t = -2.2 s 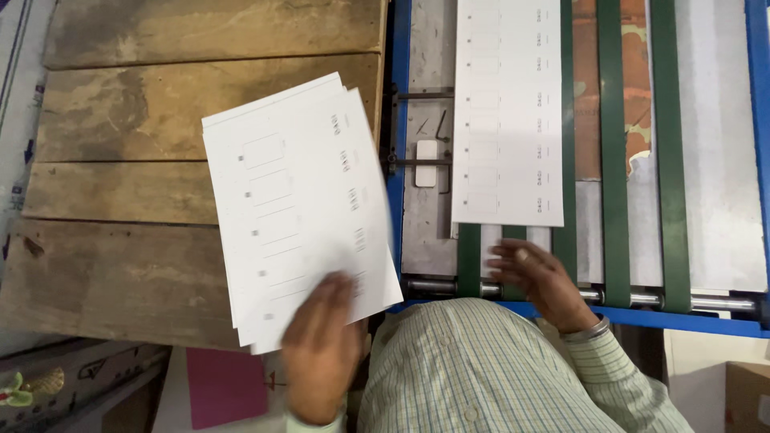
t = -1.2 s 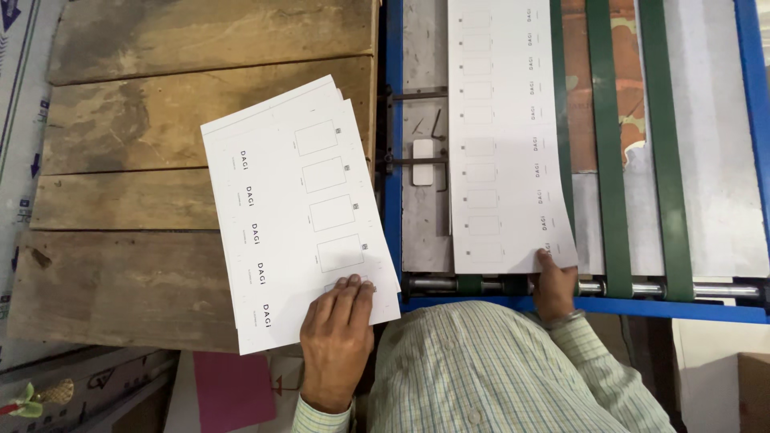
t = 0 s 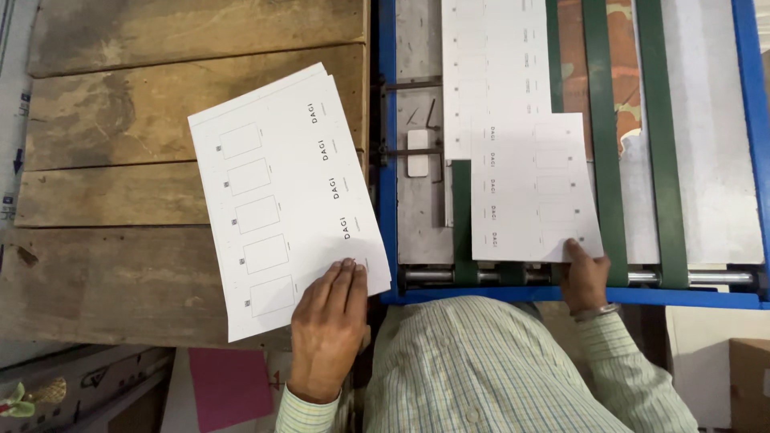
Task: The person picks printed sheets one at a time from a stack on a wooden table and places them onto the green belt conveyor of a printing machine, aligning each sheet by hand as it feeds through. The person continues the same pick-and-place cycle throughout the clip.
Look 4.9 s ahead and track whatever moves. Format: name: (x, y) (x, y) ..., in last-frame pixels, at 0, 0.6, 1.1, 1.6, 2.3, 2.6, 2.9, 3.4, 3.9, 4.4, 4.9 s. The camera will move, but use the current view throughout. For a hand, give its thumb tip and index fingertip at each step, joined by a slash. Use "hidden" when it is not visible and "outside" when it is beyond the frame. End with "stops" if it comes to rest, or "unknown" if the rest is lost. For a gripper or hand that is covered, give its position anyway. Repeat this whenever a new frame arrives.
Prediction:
white printed DAGI sheet: (533, 186) (505, 178) (488, 30) (488, 30) (488, 30) (488, 30) (488, 30) hidden hidden hidden hidden
white printed DAGI sheet: (291, 207) (301, 214) (374, 199) (371, 185) (368, 177) (367, 176) (464, 103) (499, 79) (492, 18) (492, 18) hidden
white printed DAGI sheet: hidden hidden (266, 212) (266, 212) (266, 212) (266, 212) (266, 212) (266, 212) (302, 204) (516, 118) (499, 97)
left hand: (350, 294)/(356, 271) (329, 305)/(331, 282) (452, 298)/(435, 256) (432, 281)/(427, 253) (451, 277)/(438, 252) (442, 285)/(431, 260) (415, 314)/(386, 276) (362, 322)/(356, 306) (354, 296)/(351, 271) (364, 323)/(348, 299) (338, 328)/(333, 305)
right hand: (568, 233)/(568, 232) (538, 225)/(522, 231) (458, 279)/(440, 250) (449, 263)/(435, 248) (464, 254)/(451, 236) (452, 265)/(437, 247) (498, 199)/(496, 187) (520, 124)/(520, 114) (469, 250)/(439, 233) (549, 165)/(558, 169) (532, 151)/(518, 154)

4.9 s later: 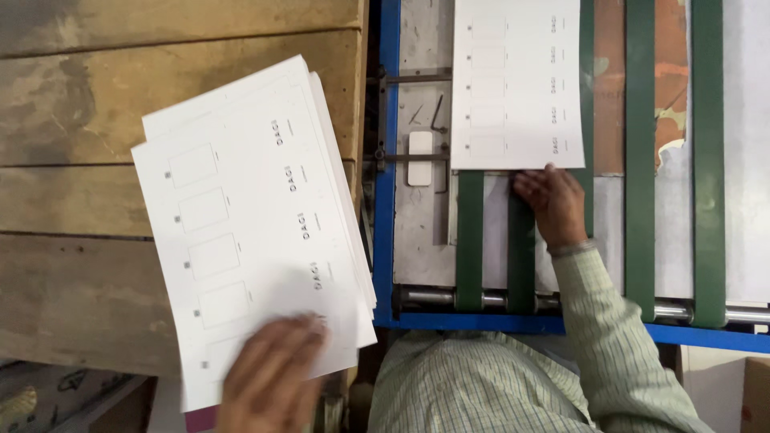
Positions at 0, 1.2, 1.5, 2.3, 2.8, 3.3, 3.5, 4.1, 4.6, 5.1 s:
white printed DAGI sheet: (517, 94) (516, 18) hidden hidden hidden hidden hidden hidden hidden hidden
white printed DAGI sheet: (247, 247) (514, 145) (487, 263) (487, 263) hidden hidden hidden hidden hidden hidden
white printed DAGI sheet: hidden (253, 277) (346, 284) (518, 190) (500, 147) (500, 147) (500, 147) (500, 147) hidden hidden
white printed DAGI sheet: hidden hidden (209, 252) (261, 229) (299, 231) (546, 158) (538, 199) (515, 157) stops
white printed DAGI sheet: hidden hidden hidden hidden (259, 265) (259, 265) (259, 265) (263, 266) (457, 205) (541, 205)
left hand: (320, 362)/(315, 334) (331, 331)/(326, 310) (422, 341)/(425, 318) (336, 308)/(331, 291) (392, 315)/(394, 298) (335, 295)/(326, 272) (334, 297)/(328, 283) (325, 301)/(320, 280) (448, 324)/(422, 283) (325, 291)/(316, 272)
right hand: (551, 157)/(534, 159) (586, 191)/(615, 180) (492, 327)/(475, 279) (564, 220)/(568, 216) (513, 287)/(483, 263) (597, 220)/(609, 202) (592, 245)/(602, 232) (581, 246)/(605, 227) (534, 249)/(530, 222) (579, 258)/(583, 239)

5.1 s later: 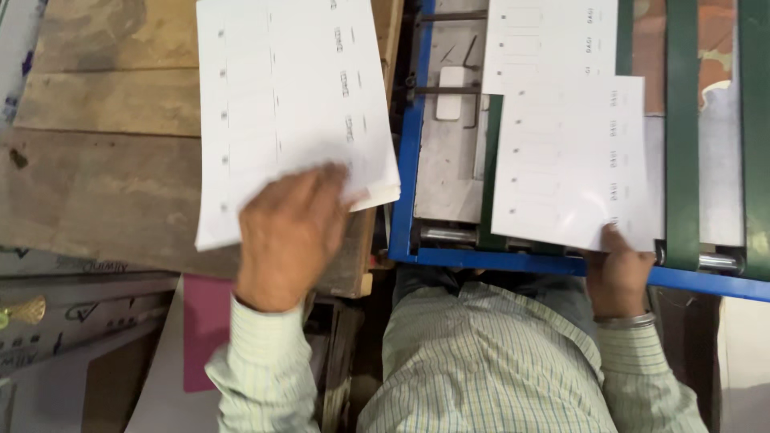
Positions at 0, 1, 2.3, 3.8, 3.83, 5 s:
white printed DAGI sheet: (571, 162) (556, 78) hidden hidden hidden hidden
white printed DAGI sheet: (295, 108) (394, 142) (544, 119) (544, 119) (544, 119) hidden
white printed DAGI sheet: hidden (253, 124) (302, 125) (545, 130) stops
white printed DAGI sheet: hidden hidden hidden (320, 131) (349, 139) (548, 176)
white printed DAGI sheet: hidden hidden hidden (227, 143) (227, 143) (297, 132)
left hand: (346, 195)/(339, 169) (465, 262)/(452, 212) (343, 240)/(345, 206) (328, 255)/(336, 215) (356, 260)/(363, 221) (342, 250)/(330, 216)
right hand: (609, 225)/(614, 209) (509, 244)/(476, 226) (554, 234)/(532, 226) (554, 242)/(528, 232) (547, 248)/(519, 234) (569, 240)/(569, 227)

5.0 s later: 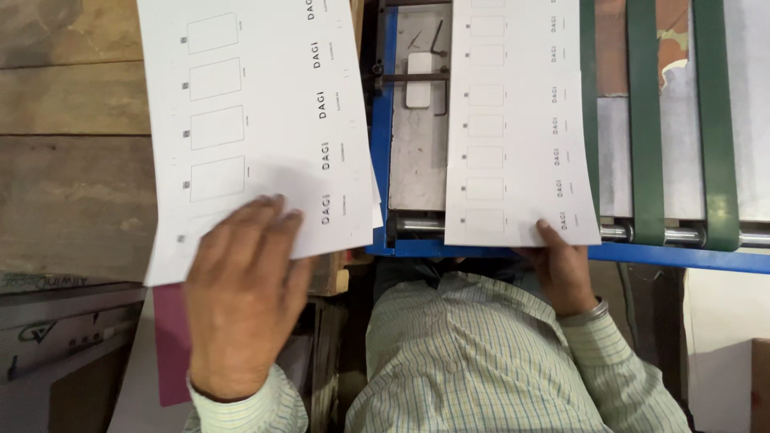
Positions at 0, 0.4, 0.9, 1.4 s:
white printed DAGI sheet: (520, 160) (523, 45) stops
white printed DAGI sheet: (259, 126) (267, 121) (438, 114) (529, 174)
left hand: (315, 248)/(299, 214) (313, 244)/(303, 210) (462, 256)/(445, 215) (326, 225)/(332, 203)
right hand: (544, 224)/(543, 211) (529, 233)/(508, 227) (533, 180)/(525, 146) (562, 233)/(567, 216)

